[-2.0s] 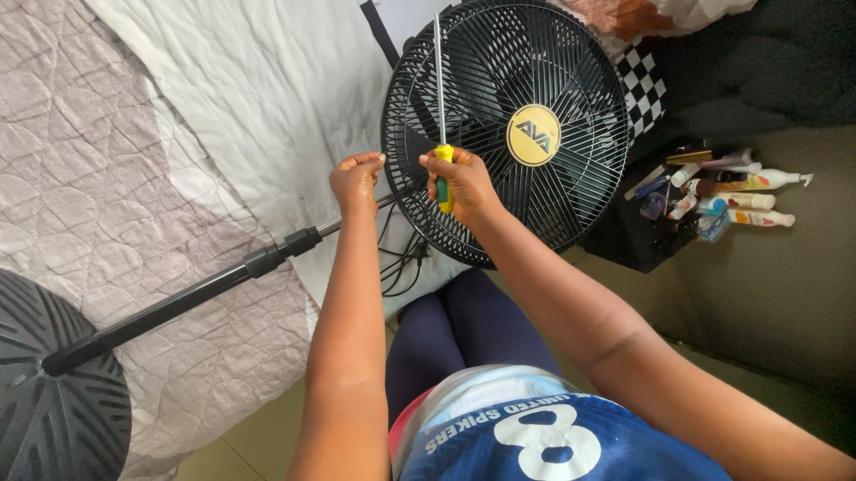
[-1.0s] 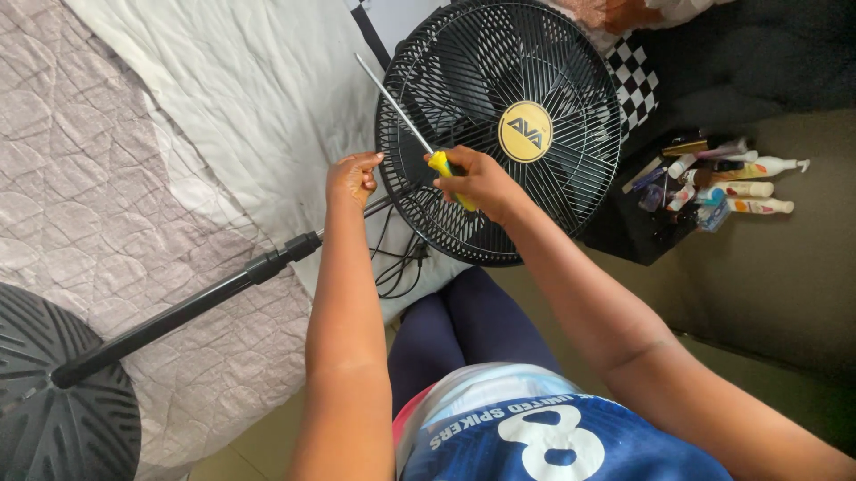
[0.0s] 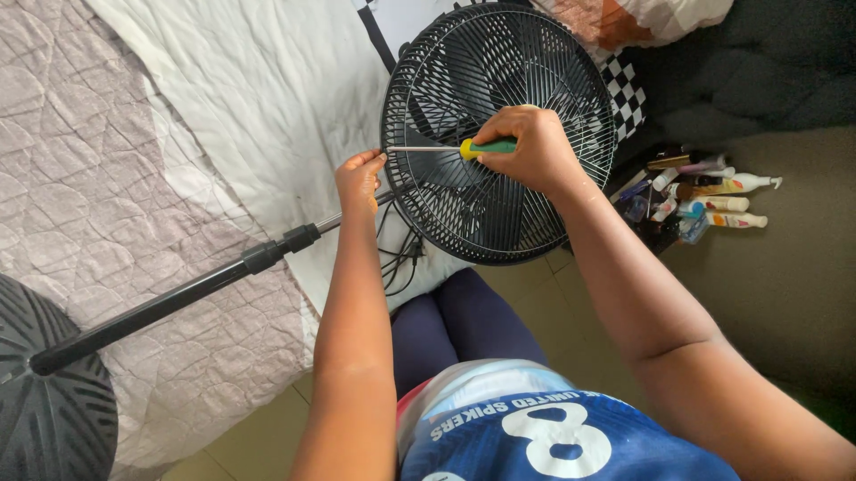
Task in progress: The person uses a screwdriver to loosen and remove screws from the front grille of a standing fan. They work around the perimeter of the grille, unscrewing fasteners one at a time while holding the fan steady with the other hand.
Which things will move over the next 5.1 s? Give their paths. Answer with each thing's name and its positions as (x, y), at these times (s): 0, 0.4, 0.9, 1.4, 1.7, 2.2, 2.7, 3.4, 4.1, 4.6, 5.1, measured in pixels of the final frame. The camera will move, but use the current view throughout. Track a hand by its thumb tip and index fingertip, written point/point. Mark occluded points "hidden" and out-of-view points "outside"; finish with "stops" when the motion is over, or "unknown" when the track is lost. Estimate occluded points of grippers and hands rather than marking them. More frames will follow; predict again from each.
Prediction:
yellow and green screwdriver: (457, 148) (457, 148) (444, 146) (432, 152) (423, 141) (426, 142) (421, 147) (414, 142) (427, 134) (425, 147) (417, 150)
right hand: (482, 157)/(477, 138) (478, 156)/(475, 138) (467, 158)/(461, 145) (450, 157)/(447, 139) (454, 147)/(437, 121) (440, 145)/(461, 111) (418, 160)/(428, 123) (420, 160)/(410, 133) (436, 148)/(436, 98) (436, 171)/(430, 100) (424, 175)/(421, 141)

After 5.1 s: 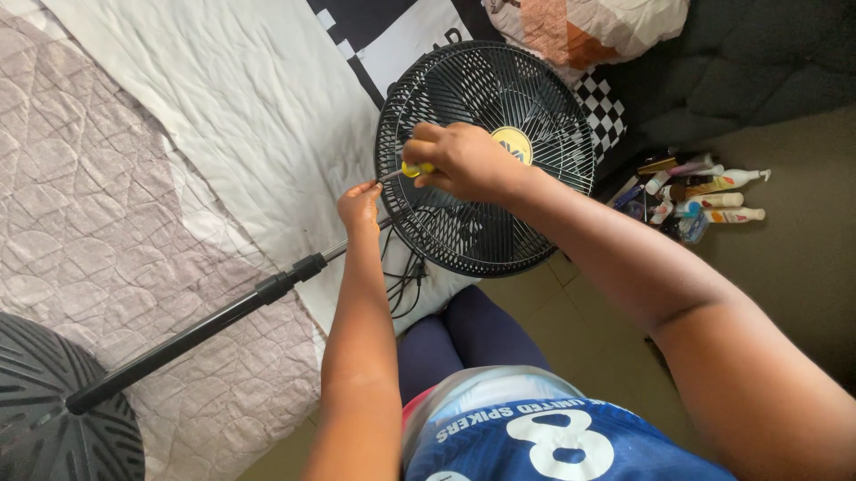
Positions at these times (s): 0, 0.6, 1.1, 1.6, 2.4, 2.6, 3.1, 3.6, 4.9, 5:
yellow and green screwdriver: (405, 170) (421, 157) (412, 166) (411, 172) (563, 136) (633, 149) (597, 126) (596, 136) (635, 125) (629, 117)
black standing fan: (481, 163) (484, 161) (480, 160) (480, 162) (476, 162) (491, 158) (469, 170) (465, 173) (528, 199) (528, 199)
left hand: (381, 185)/(377, 181) (381, 185)/(378, 182) (377, 186)/(374, 181) (377, 187)/(373, 182) (373, 190)/(371, 189) (367, 189)/(365, 190) (346, 203)/(349, 212) (346, 196)/(349, 209) (475, 121)/(498, 117) (492, 118)/(517, 114)
right hand: (414, 191)/(408, 161) (433, 156)/(458, 135) (419, 170)/(448, 146) (414, 175)/(430, 166) (577, 172)/(561, 156) (610, 166)/(610, 176) (575, 148)/(583, 134) (575, 157)/(579, 145) (605, 158)/(598, 141) (604, 151)/(597, 132)

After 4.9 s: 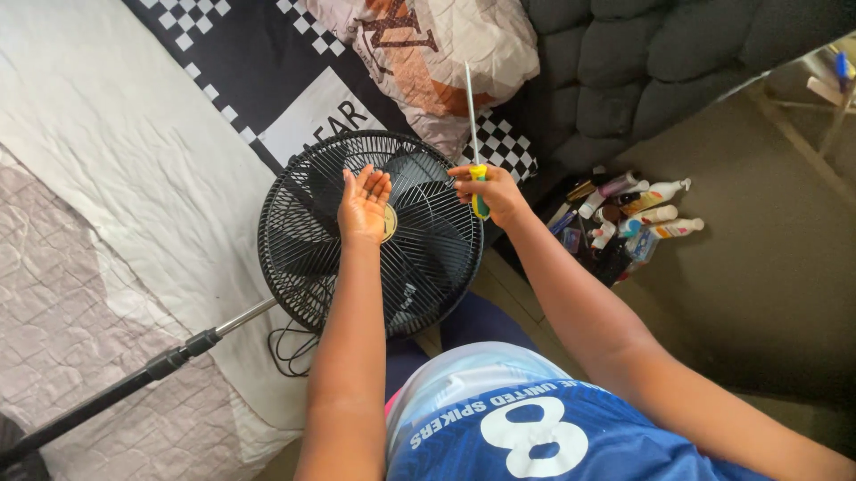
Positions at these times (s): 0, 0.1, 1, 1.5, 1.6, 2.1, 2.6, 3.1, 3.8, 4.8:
yellow and green screwdriver: (476, 155) (472, 149) (442, 144) (445, 140) (442, 147) (438, 154) (431, 159) (467, 127) (512, 105) (514, 108)
left hand: (343, 172)/(372, 167) (356, 167)/(387, 162) (409, 149)/(432, 140) (411, 175)/(429, 175) (414, 177)/(432, 176) (418, 182)/(436, 180) (421, 185)/(438, 183) (418, 168)/(436, 168) (441, 138)/(456, 138) (443, 138)/(459, 140)
right hand: (459, 185)/(453, 173) (459, 180)/(452, 166) (443, 161)/(448, 153) (442, 162)/(444, 160) (440, 168)/(443, 164) (438, 175)/(437, 170) (437, 181)/(435, 177) (489, 145)/(476, 130) (534, 108)/(529, 90) (534, 109)/(529, 94)

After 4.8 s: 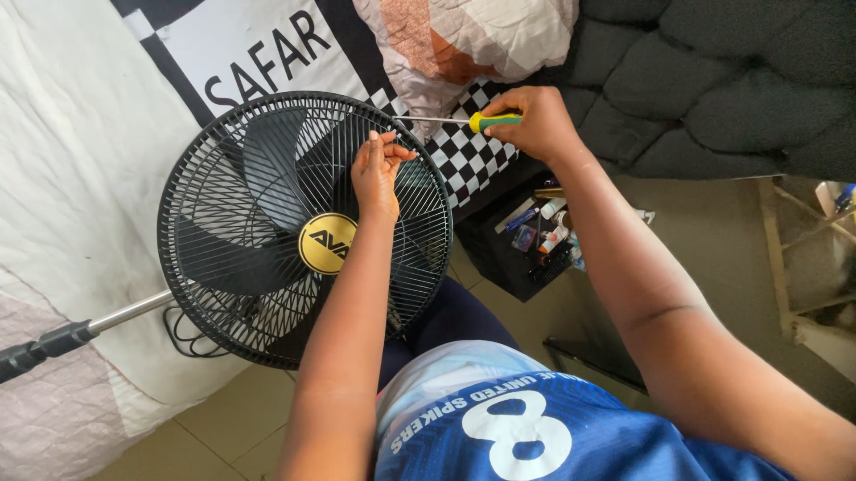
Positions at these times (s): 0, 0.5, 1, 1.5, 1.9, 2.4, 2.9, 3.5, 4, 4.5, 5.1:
yellow and green screwdriver: (465, 122) (464, 122) (450, 118) (424, 95) (423, 86) (413, 89) (422, 93) stops
left hand: (373, 133)/(395, 137) (373, 134)/(393, 138) (373, 137)/(391, 141) (372, 139)/(388, 142) (369, 136)/(386, 142) (368, 140)/(384, 145) stops
right hand: (489, 132)/(487, 110) (487, 134)/(485, 112) (470, 109)/(471, 105) (411, 56)/(443, 64) (444, 87)/(437, 55) (415, 100)/(408, 56) (422, 92)/(423, 46) (424, 96)/(419, 45) (428, 100)/(428, 57) (420, 96)/(424, 45) (426, 102)/(438, 51)

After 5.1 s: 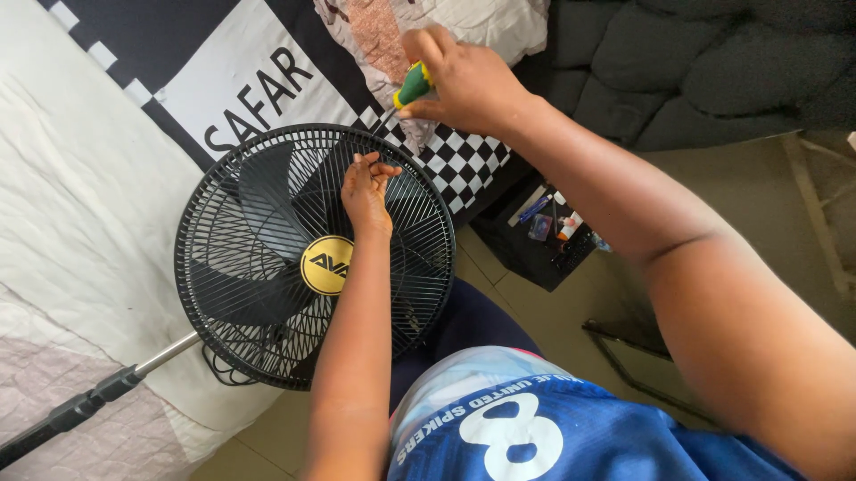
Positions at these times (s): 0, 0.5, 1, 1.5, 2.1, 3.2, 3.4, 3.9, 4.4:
yellow and green screwdriver: (401, 99) (402, 101) (401, 102) (399, 117) (394, 116) (400, 146) (383, 150) (403, 153) (414, 106)
black standing fan: (314, 258) (314, 258) (320, 259) (318, 275) (316, 264) (318, 263) (317, 263) (312, 263) (319, 278)
left hand: (358, 156)/(378, 157) (359, 155)/(378, 156) (362, 133)/(366, 137) (357, 148)/(325, 146) (356, 141)/(325, 139) (360, 141)/(329, 139) (359, 142)/(328, 140) (358, 144)/(331, 142) (303, 91)/(334, 119)
right hand: (409, 110)/(411, 56) (404, 116)/(411, 55) (396, 97)/(421, 61) (402, 110)/(418, 78) (401, 126)/(408, 87) (429, 154)/(416, 143) (412, 145)/(408, 143) (421, 150)/(426, 154) (433, 116)/(415, 105)

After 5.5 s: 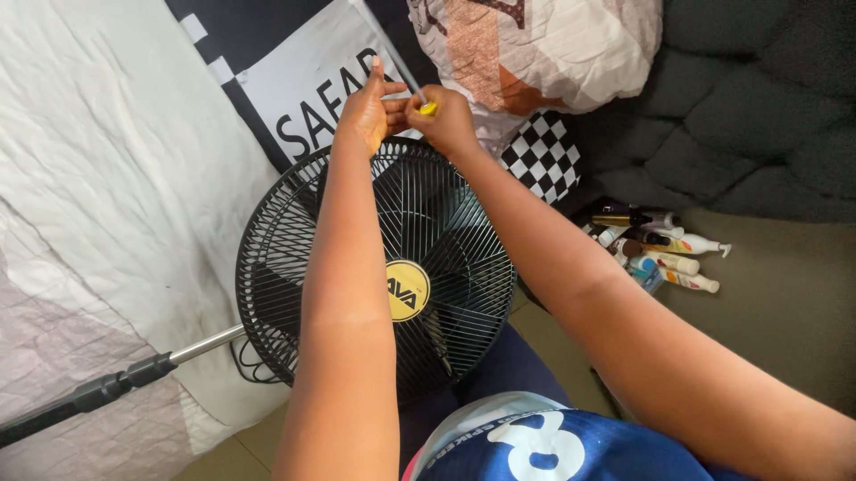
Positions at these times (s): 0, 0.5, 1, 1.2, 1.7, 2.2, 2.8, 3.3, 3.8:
yellow and green screwdriver: (417, 91) (431, 95) (366, 107) (343, 118) (336, 127) (329, 128) (438, 146) (443, 159) (439, 154)
black standing fan: (374, 271) (374, 271) (380, 290) (379, 294) (377, 292) (385, 295) (408, 300) stops
left hand: (374, 57)/(405, 86) (326, 60)/(352, 71) (325, 154)/(319, 155) (337, 156)/(335, 152) (346, 158)/(344, 152) (345, 158)/(344, 150) (360, 135)/(352, 134) stops
right hand: (410, 111)/(414, 106) (420, 116)/(420, 115) (371, 138)/(376, 132) (355, 149)/(358, 141) (354, 155)/(356, 146) (355, 151)/(353, 144) (467, 170)/(448, 133) (489, 169)/(467, 141) (483, 164)/(464, 138)

